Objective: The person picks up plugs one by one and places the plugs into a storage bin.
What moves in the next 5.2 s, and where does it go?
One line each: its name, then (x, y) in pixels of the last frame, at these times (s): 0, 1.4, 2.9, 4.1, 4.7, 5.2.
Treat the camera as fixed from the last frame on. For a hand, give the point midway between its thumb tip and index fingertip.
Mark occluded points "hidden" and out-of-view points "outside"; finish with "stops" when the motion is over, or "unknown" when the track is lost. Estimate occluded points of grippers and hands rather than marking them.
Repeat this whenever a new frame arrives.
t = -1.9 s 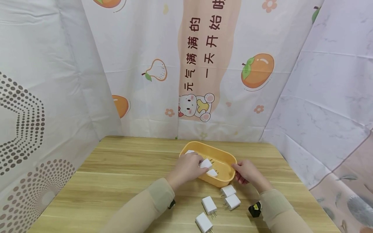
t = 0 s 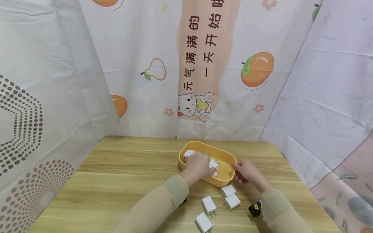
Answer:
left hand: (214, 170) (214, 172) (208, 174) (205, 186) (212, 199) (213, 205)

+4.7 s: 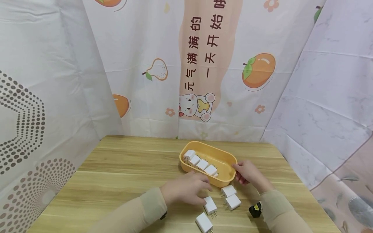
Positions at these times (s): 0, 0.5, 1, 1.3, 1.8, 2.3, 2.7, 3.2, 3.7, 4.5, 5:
white charger plug: (210, 205) (210, 205) (211, 205) (211, 205) (212, 205) (212, 206) (213, 205) (218, 203) (220, 187) (214, 174) (203, 155)
left hand: (212, 199) (214, 206) (215, 209) (215, 209) (215, 209) (215, 209) (216, 209) (222, 207) (225, 191) (219, 177) (205, 162)

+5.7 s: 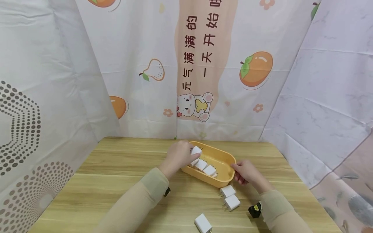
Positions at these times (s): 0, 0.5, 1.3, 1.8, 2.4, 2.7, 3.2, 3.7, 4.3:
left hand: (200, 154) (199, 156) (200, 159) (200, 160) (200, 160) (200, 160) (203, 160) (204, 162) (204, 167)

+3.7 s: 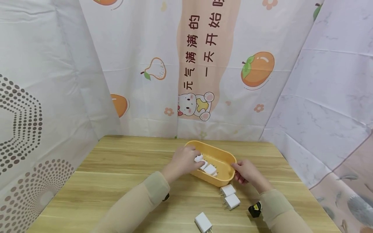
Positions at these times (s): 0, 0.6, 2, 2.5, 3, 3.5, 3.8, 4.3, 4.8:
left hand: (205, 161) (205, 166) (203, 181) (204, 197) (207, 215) (206, 224) stops

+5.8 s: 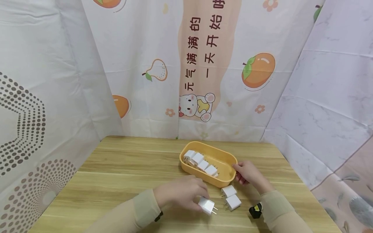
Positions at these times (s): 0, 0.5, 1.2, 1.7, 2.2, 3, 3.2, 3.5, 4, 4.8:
white charger plug: (206, 205) (206, 202) (206, 183) (205, 166) (208, 157) (208, 159) (208, 160) (209, 162) (208, 162) (206, 163)
left hand: (209, 208) (207, 204) (208, 185) (208, 170) (209, 163) (210, 165) (210, 165) (211, 167) (210, 165) (201, 149)
right hand: (237, 172) (237, 171) (237, 171) (237, 171) (237, 171) (238, 171) (237, 172) (238, 172) (237, 172) (242, 165)

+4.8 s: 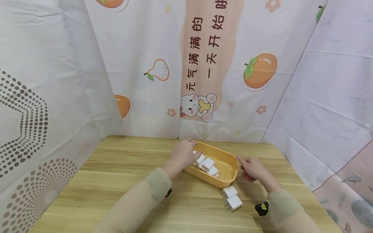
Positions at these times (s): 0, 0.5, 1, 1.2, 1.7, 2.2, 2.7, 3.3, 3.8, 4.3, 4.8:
left hand: (203, 149) (194, 144) (188, 148) (187, 150) (187, 157) (184, 159) stops
right hand: (243, 166) (250, 164) (252, 171) (253, 174) (255, 179) (251, 186) (246, 195) (240, 205) stops

